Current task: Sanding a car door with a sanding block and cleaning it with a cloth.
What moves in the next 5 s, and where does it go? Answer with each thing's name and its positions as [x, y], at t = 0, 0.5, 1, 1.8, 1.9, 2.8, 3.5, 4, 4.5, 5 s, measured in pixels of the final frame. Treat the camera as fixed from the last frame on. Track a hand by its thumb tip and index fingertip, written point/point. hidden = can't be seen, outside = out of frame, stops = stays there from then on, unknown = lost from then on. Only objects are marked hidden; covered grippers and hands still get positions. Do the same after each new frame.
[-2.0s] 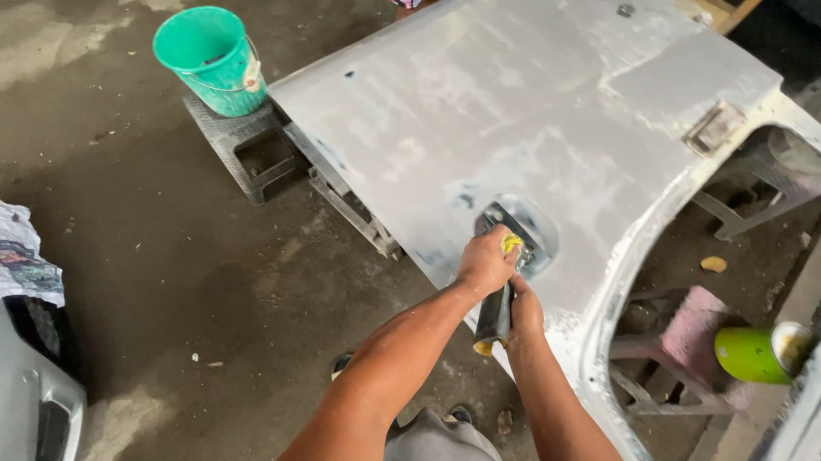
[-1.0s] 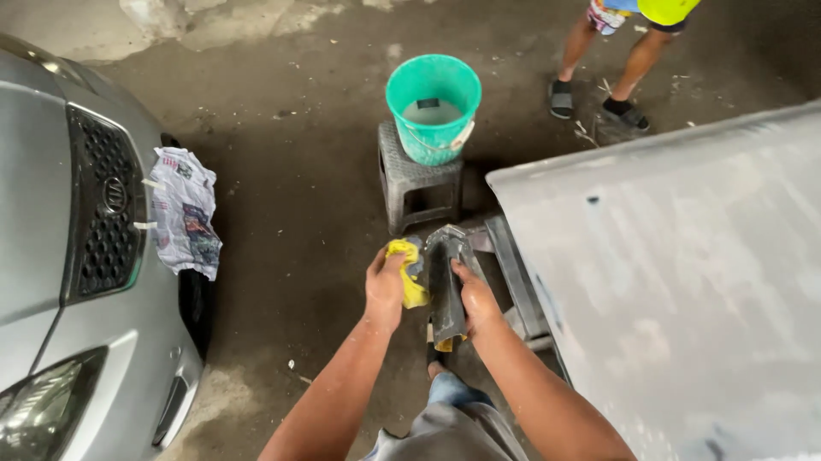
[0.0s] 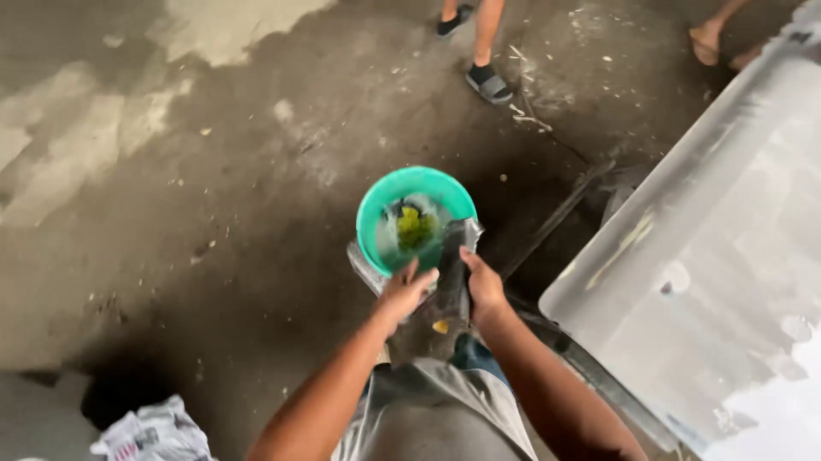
long gray sanding block with sandpaper: [454, 273] [391, 219] [347, 207] [371, 182] [378, 174] [363, 204] [420, 148] [614, 302] [722, 372] [746, 381]
yellow cloth: [412, 227] [397, 209] [385, 196] [400, 151] [402, 163] [402, 236] [445, 162] [680, 365] [747, 406] [792, 430]
left hand: [431, 268]/[417, 254] [388, 221]/[394, 215] [350, 210]/[353, 202] [363, 173]/[371, 176] [368, 168]/[381, 172] [355, 189]/[358, 200] [421, 157]/[428, 150] [625, 302]/[619, 297] [712, 389]/[721, 357] [734, 402]/[757, 375]
right hand: [464, 250]/[447, 256] [403, 208]/[403, 208] [395, 209]/[392, 209] [409, 143]/[405, 147] [420, 149]/[422, 147] [410, 238]/[410, 230] [473, 153]/[467, 151] [719, 387]/[710, 376] [713, 431]/[750, 407] [775, 452]/[797, 422]

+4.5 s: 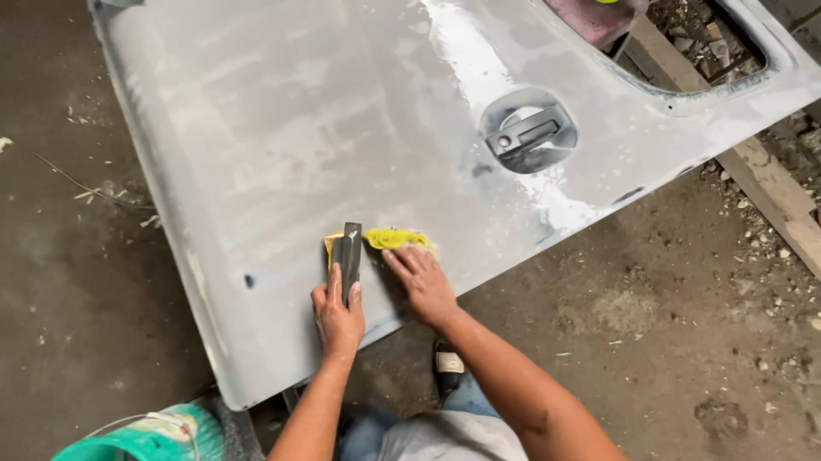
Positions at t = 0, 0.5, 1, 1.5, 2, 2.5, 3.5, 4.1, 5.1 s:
long gray sanding block with sandpaper: [346, 266] [369, 239] [387, 178] [393, 162] [398, 153] [394, 160] [394, 172] [501, 141] [546, 128]
yellow cloth: [396, 241] [427, 209] [484, 50] [419, 52] [354, 60] outside [515, 68] [604, 137] [616, 124]
left hand: [357, 283]/[334, 262] [387, 255]/[365, 230] [404, 186]/[385, 162] [411, 165]/[389, 149] [414, 158]/[393, 143] [408, 163]/[388, 149] [410, 174]/[388, 160] [515, 153]/[499, 125] [562, 135]/[554, 111]
right hand: [407, 283]/[388, 250] [434, 240]/[414, 211] [477, 73]/[479, 52] [434, 60]/[425, 49] [367, 82]/[350, 66] [429, 14]/outside [519, 98]/[512, 63] [591, 169]/[592, 145] [632, 153]/[618, 129]

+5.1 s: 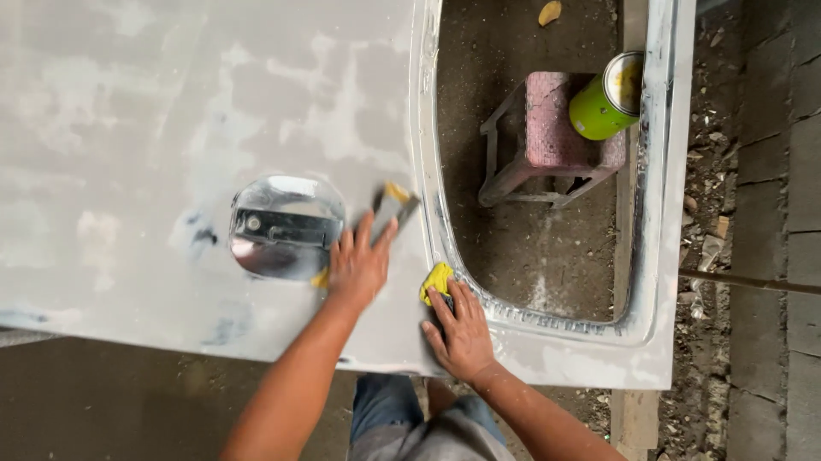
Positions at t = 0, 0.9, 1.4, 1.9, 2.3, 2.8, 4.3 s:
long gray sanding block with sandpaper: [369, 233] [378, 157] [374, 113] [378, 171] [371, 245] [382, 162] [383, 214]
yellow cloth: [437, 282] [438, 255] [436, 247] [434, 222] [430, 198] stops
left hand: [384, 252]/[393, 221] [386, 175]/[400, 139] [382, 138]/[390, 100] [388, 186]/[399, 152] [383, 263]/[396, 227] [392, 179]/[404, 145] [387, 234]/[409, 204]
right hand: [427, 325]/[432, 289] [432, 289]/[435, 257] [429, 282]/[432, 250] [425, 255]/[434, 224] [420, 224]/[432, 195] [424, 221]/[433, 193] [430, 214]/[440, 190]

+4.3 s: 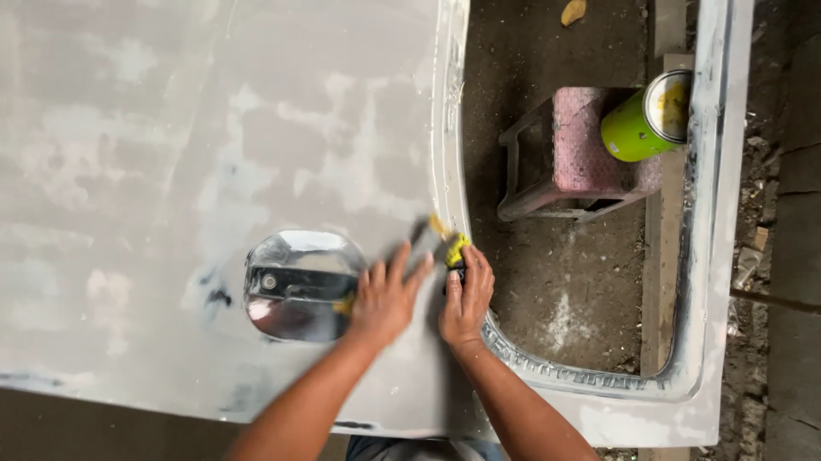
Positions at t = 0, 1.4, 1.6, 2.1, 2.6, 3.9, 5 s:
long gray sanding block with sandpaper: [400, 266] [390, 160] [395, 170] [375, 140] [382, 226] [388, 195] [389, 150]
yellow cloth: [457, 251] [445, 255] [446, 259] [444, 260] [441, 255] [439, 256] [439, 263]
left hand: [405, 288]/[428, 256] [397, 179]/[415, 144] [403, 187]/[420, 151] [383, 162]/[395, 122] [389, 246]/[409, 211] [394, 216]/[415, 180] [398, 168]/[417, 132]

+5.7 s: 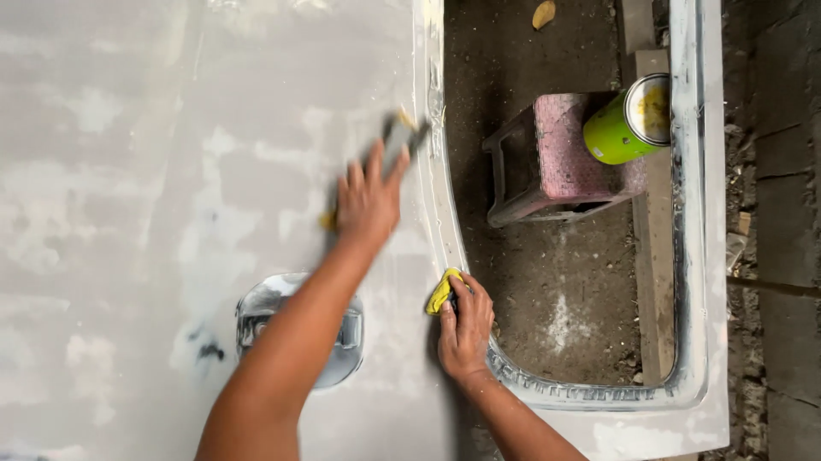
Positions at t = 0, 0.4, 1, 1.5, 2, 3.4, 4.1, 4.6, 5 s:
long gray sanding block with sandpaper: [378, 169] [373, 161] [389, 271] [401, 293] [386, 168] [419, 299] [422, 331] [455, 440] [436, 346]
yellow cloth: [443, 291] [445, 286] [447, 292] [450, 293] [475, 371] [495, 394] [523, 418] stops
left hand: [387, 195]/[405, 155] [381, 177]/[400, 146] [396, 291]/[420, 258] [407, 318]/[427, 278] [397, 196]/[409, 155] [428, 317]/[451, 279] [434, 344]/[450, 308] outside/[480, 418] [452, 358]/[461, 325]
right hand: [448, 302]/[455, 275] [447, 300]/[455, 273] [451, 298]/[456, 273] [456, 305]/[462, 277] [482, 406]/[483, 373] [505, 414]/[507, 389] [542, 441]/[537, 417] stops

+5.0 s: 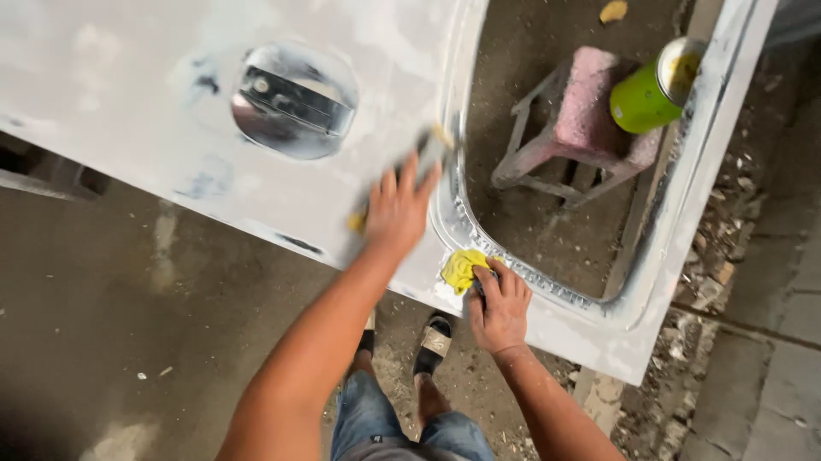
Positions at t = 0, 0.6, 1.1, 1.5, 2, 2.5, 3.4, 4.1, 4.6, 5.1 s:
long gray sanding block with sandpaper: [405, 179] [351, 174] [281, 182] [375, 294] [214, 186] [214, 187] [345, 236] [371, 248] [355, 163] [375, 235]
yellow cloth: [464, 269] [463, 267] [465, 264] [462, 270] [344, 194] [491, 285] [556, 312] [558, 305] [468, 260] [459, 248]
left hand: [416, 198]/[434, 164] [361, 193]/[372, 155] [308, 195]/[299, 158] [376, 318]/[396, 274] [242, 195]/[219, 162] [247, 198]/[222, 165] [367, 238]/[354, 207] [387, 257]/[379, 224] [371, 172]/[368, 136] [384, 258]/[396, 219]
right hand: [474, 292]/[477, 266] [472, 290]/[476, 266] [474, 289]/[477, 263] [473, 291]/[478, 266] [320, 225]/[331, 186] [489, 313]/[495, 284] [552, 337]/[564, 306] [551, 332]/[565, 302] [461, 285]/[468, 248] [456, 272]/[465, 237]

